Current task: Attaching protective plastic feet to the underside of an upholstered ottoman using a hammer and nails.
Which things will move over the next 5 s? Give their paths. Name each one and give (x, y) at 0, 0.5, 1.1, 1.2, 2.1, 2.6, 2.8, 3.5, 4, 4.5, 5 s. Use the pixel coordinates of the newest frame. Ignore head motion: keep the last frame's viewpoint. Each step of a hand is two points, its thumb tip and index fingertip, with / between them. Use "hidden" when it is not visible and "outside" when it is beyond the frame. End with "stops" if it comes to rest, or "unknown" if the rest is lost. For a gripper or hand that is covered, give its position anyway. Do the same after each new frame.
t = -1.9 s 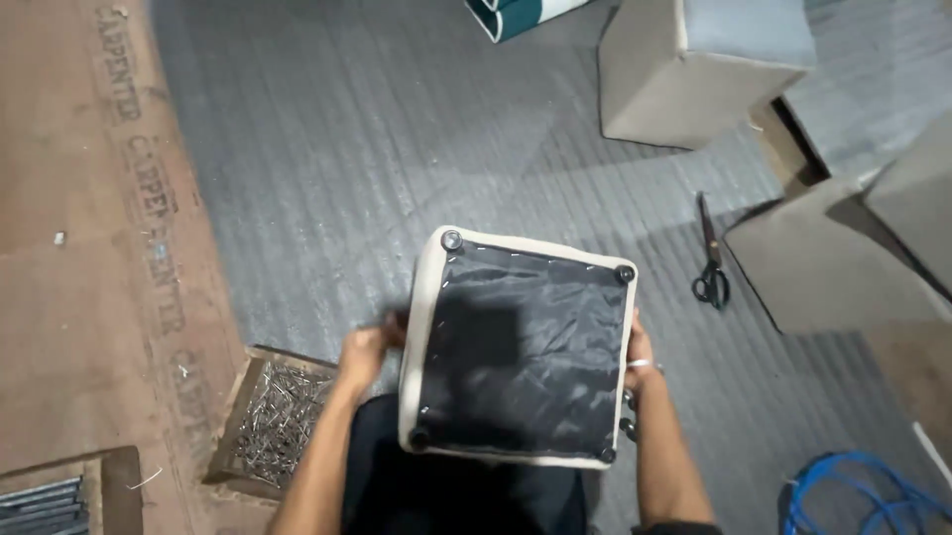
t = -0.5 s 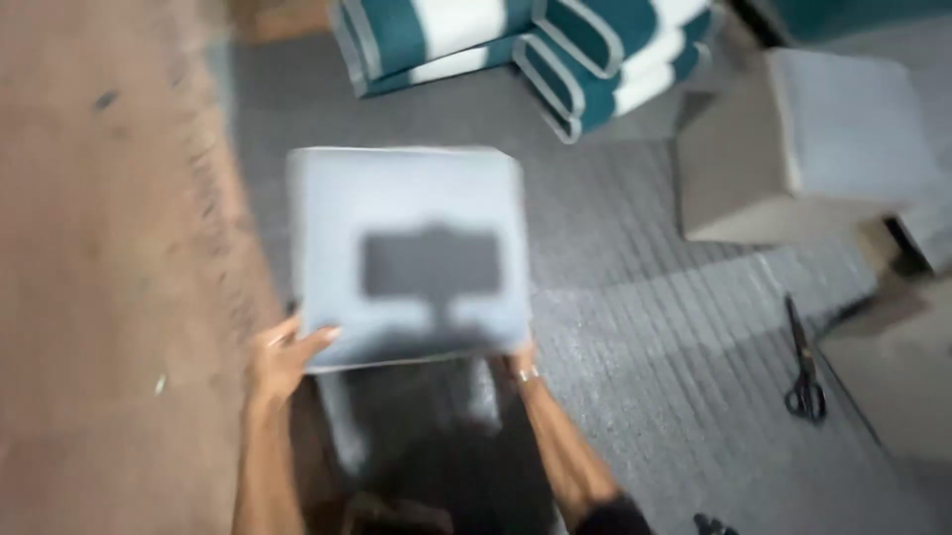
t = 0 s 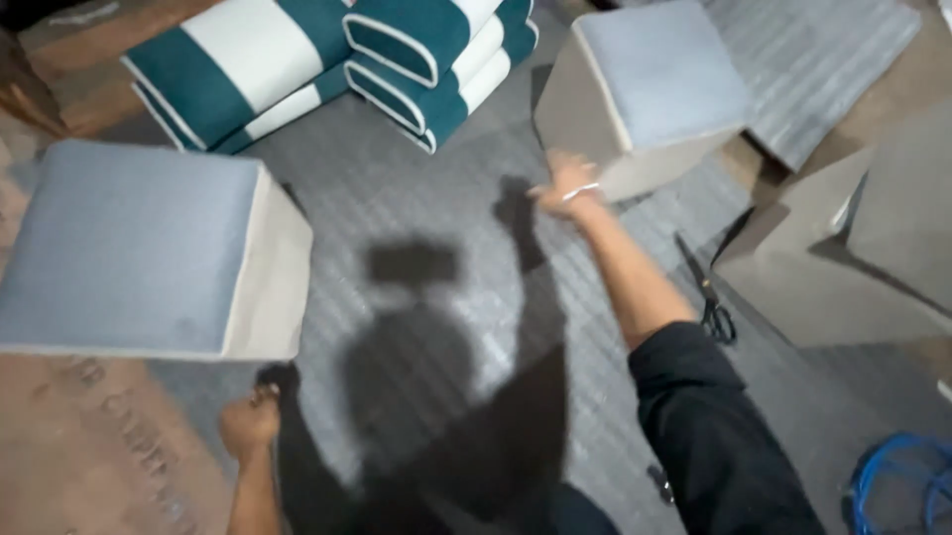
beige cube ottoman with blue-grey top: (640, 101) (646, 123) (647, 290) (636, 272) (552, 439) (567, 491) (590, 531) outside stops
left hand: (281, 387)/(273, 399) (503, 393)/(495, 405) (578, 258)/(568, 274) (568, 267)/(569, 287) (449, 507)/(457, 515) outside outside outside outside outside outside
right hand: (520, 194)/(537, 154) (588, 221)/(641, 166) (791, 289)/(789, 293) (755, 292)/(757, 295) (693, 514)/(660, 454) (638, 526)/(638, 506) (659, 507)/(663, 498) outside outside outside outside

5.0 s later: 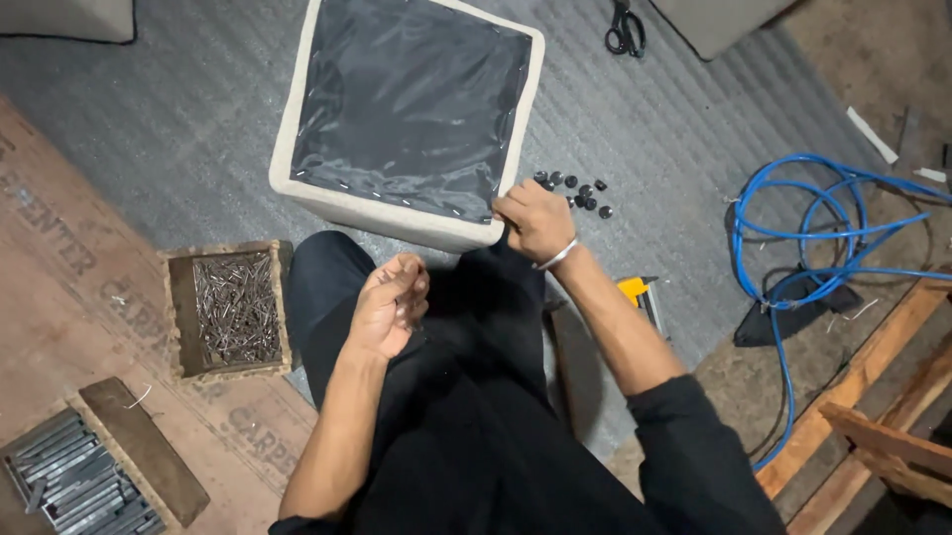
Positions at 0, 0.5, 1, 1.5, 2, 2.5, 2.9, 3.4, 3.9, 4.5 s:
wooden-handled hammer: (565, 364) (565, 364) (565, 364) (565, 364) (565, 364) (563, 353) (562, 346) (604, 328) (621, 294) (605, 309)
small bunch of metal nails: (405, 306) (404, 289) (392, 292) (442, 207) (466, 215) (480, 230) (478, 225) (475, 233) hidden hidden
left hand: (411, 263)/(419, 271) (410, 261)/(416, 253) (412, 269)/(419, 253) (480, 208)/(479, 195) (492, 220)/(492, 213) (488, 224)/(498, 220) (487, 214)/(499, 211) (489, 218)/(497, 217) (485, 219)/(497, 220) (487, 231)/(500, 221)
right hand: (503, 214)/(500, 208) (817, 270)/(797, 287) (733, 240)/(726, 236) (491, 240)/(504, 212) (483, 247)/(497, 214) (536, 261)/(557, 231) (554, 372)/(571, 360) (598, 346)/(601, 347) (604, 316)/(609, 288) (581, 315)/(591, 299)

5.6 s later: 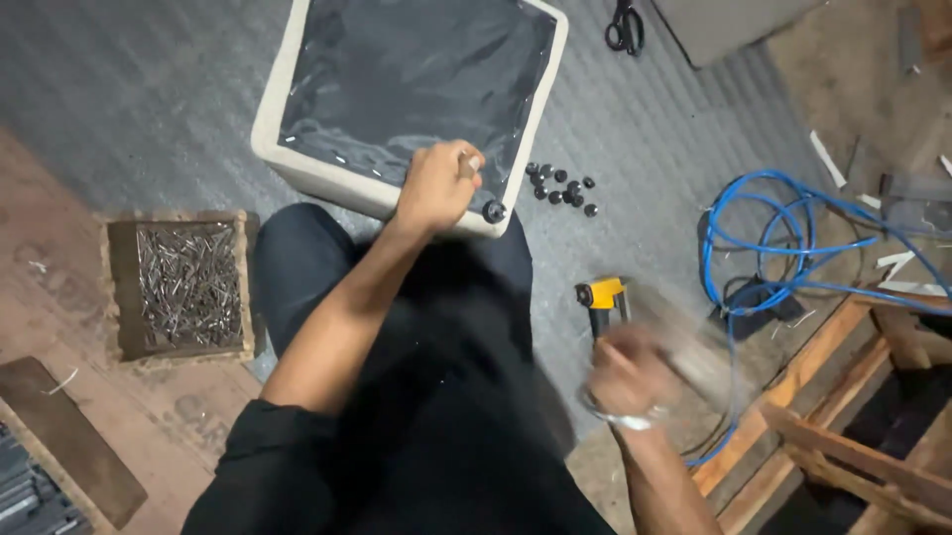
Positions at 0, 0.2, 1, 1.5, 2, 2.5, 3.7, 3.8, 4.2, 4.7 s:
beige cube ottoman with blue-grey top: (411, 98) (411, 98) (411, 98) (411, 98) (411, 98) (411, 98) (410, 49) (413, 49) (407, 60) (407, 60)
wooden-handled hammer: (654, 354) (617, 266) (626, 263) (647, 312) (569, 270) (579, 254) (585, 193) (582, 190) (545, 164) (598, 213)
round black plastic foot: (494, 211) (494, 211) (494, 211) (494, 211) (494, 211) (494, 211) (302, 122) (307, 124) (295, 132) (295, 132)
small bunch of metal nails: (466, 165) (466, 168) (464, 153) (462, 144) (462, 142) (462, 141) hidden hidden (305, 262) (372, 266)
left hand: (473, 159)/(481, 162) (474, 163)/(477, 156) (469, 152)/(475, 148) (462, 145)/(471, 142) (463, 141)/(469, 137) (460, 137)/(467, 134) (319, 31)/(306, 4) (302, 27)/(291, 12) (268, 231)/(283, 229) (428, 243)/(434, 256)
right hand: (596, 326)/(606, 310) (601, 312)/(615, 308) (576, 296)/(582, 293) (567, 295)/(569, 292) (551, 282)/(560, 274) (553, 259)/(558, 251) (561, 181)/(559, 181) (556, 180)/(562, 177) (537, 167)/(542, 165) (578, 186)/(580, 181)

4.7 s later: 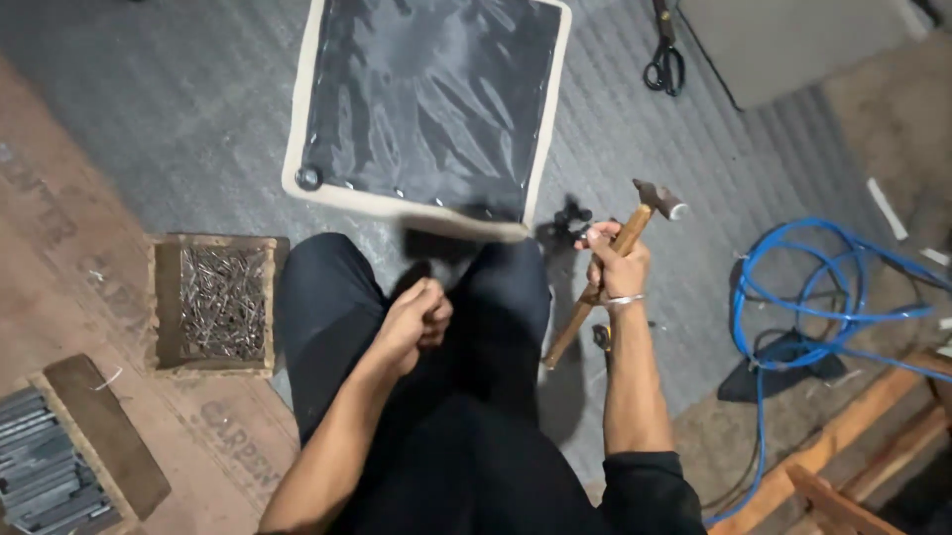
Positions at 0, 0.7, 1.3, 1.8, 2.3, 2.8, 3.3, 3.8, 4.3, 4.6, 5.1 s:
wooden-handled hammer: (610, 265) (557, 248) (544, 241) (548, 240) (642, 306) (610, 308) (589, 284) (673, 330) (587, 272) (588, 304) (559, 277)
round black plastic foot: (589, 236) (529, 216) (510, 218) (510, 220) (517, 223) (521, 230) (521, 223) stops
small bunch of metal nails: (375, 309) (473, 326) (489, 200) (495, 227) (501, 227) hidden hidden hidden hidden hidden hidden
left hand: (433, 286)/(438, 300) (498, 301)/(500, 313) (513, 207)/(513, 197) (514, 219)/(523, 217) (513, 217)/(524, 213) (515, 221)/(524, 224) (524, 222)/(531, 223) (504, 203)/(519, 184) (495, 200)/(520, 175) (498, 199)/(520, 176) (502, 203)/(517, 175)
right hand: (592, 237)/(594, 231) (524, 232)/(534, 218) (505, 234)/(520, 231) (519, 238)/(531, 233) (628, 323)/(640, 294) (592, 330)/(609, 314) (593, 322)/(608, 313) (612, 328)/(625, 324) (616, 329)/(624, 324) (594, 331)/(607, 330) (568, 306)/(580, 295)

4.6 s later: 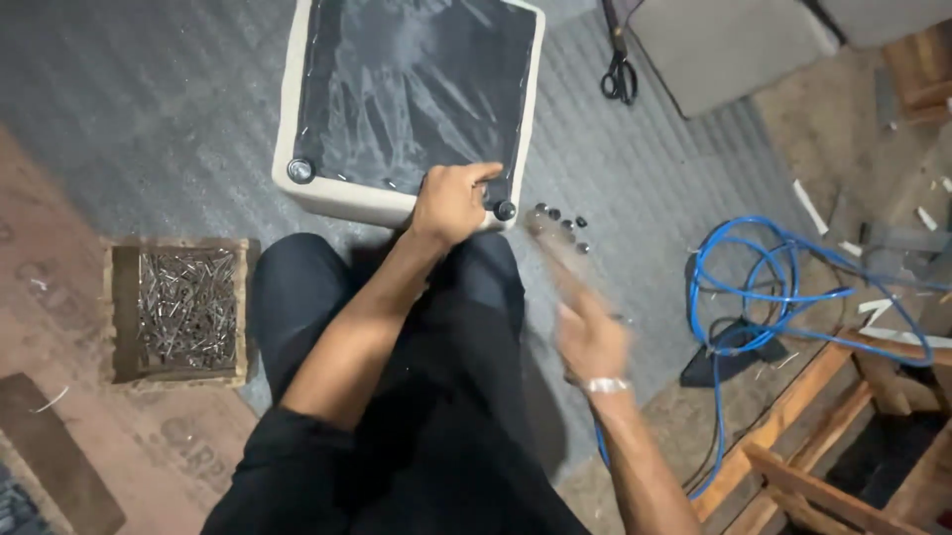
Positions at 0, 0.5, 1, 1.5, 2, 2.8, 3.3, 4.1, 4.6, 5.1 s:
wooden-handled hammer: (568, 282) (538, 260) (566, 259) (546, 247) outside (588, 136) (577, 240) (580, 246) (541, 264) (484, 244)
round black plastic foot: (504, 210) (504, 210) (504, 210) (504, 210) (504, 210) (296, 68) (246, 121) stops
round black plastic foot: hidden hidden hidden hidden hidden hidden hidden (568, 233) (522, 248) (455, 237)
small bunch of metal nails: hidden hidden hidden hidden hidden hidden hidden (359, 296) (392, 303) (387, 237)
left hand: (480, 185)/(501, 163) (485, 189)/(498, 161) (474, 177)/(490, 158) (477, 188)/(492, 163) (496, 249)/(509, 233) (363, 192)/(365, 181) (102, 148)/(136, 151) (357, 265)/(371, 262) (388, 268)/(417, 269) (422, 227)/(424, 217)
right hand: (575, 306)/(587, 305) (548, 286)/(558, 276) (552, 264)/(557, 251) (548, 255)/(556, 244) (553, 0)/outside (570, 122)/(573, 142) (552, 235)/(552, 232) (565, 230)/(569, 226) (524, 252)/(526, 236) (453, 247)/(463, 223)

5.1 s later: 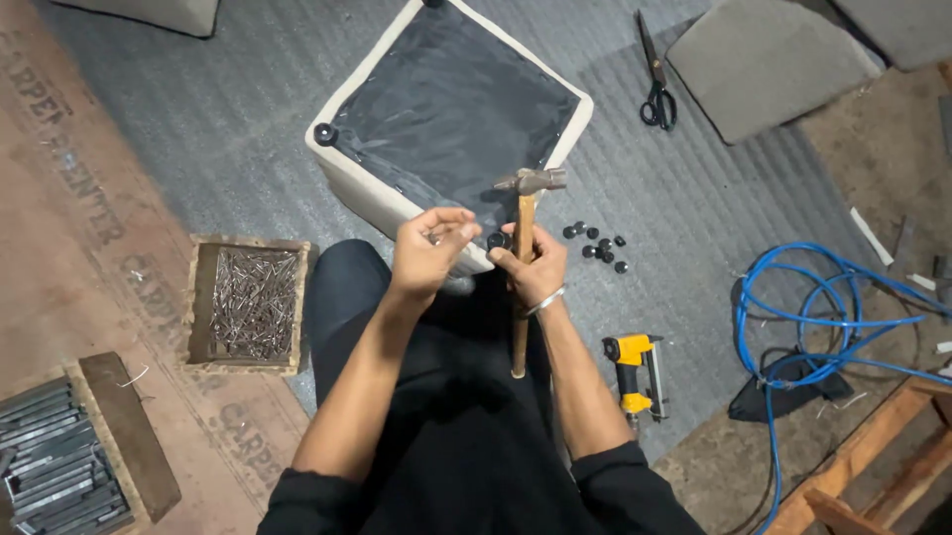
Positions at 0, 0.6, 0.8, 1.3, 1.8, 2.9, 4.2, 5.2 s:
wooden-handled hammer: (524, 250) (519, 250) (515, 247) (515, 247) (516, 246) (604, 313) (633, 326) (576, 292)
small bunch of metal nails: (436, 236) (467, 241) (468, 242) (472, 247) (475, 245) hidden hidden hidden
left hand: (467, 228)/(470, 219) (487, 229)/(493, 224) (484, 225)/(496, 221) (487, 232)/(502, 228) (497, 237)/(506, 228) (489, 243)/(504, 240) (493, 239)/(504, 231) (474, 217)/(478, 209)
right hand: (494, 251)/(505, 231) (485, 258)/(501, 237) (483, 256)/(499, 236) (482, 257)/(497, 237) (485, 257)/(499, 236) (589, 335)/(590, 323) (600, 348)/(601, 345) (586, 334)/(588, 336)

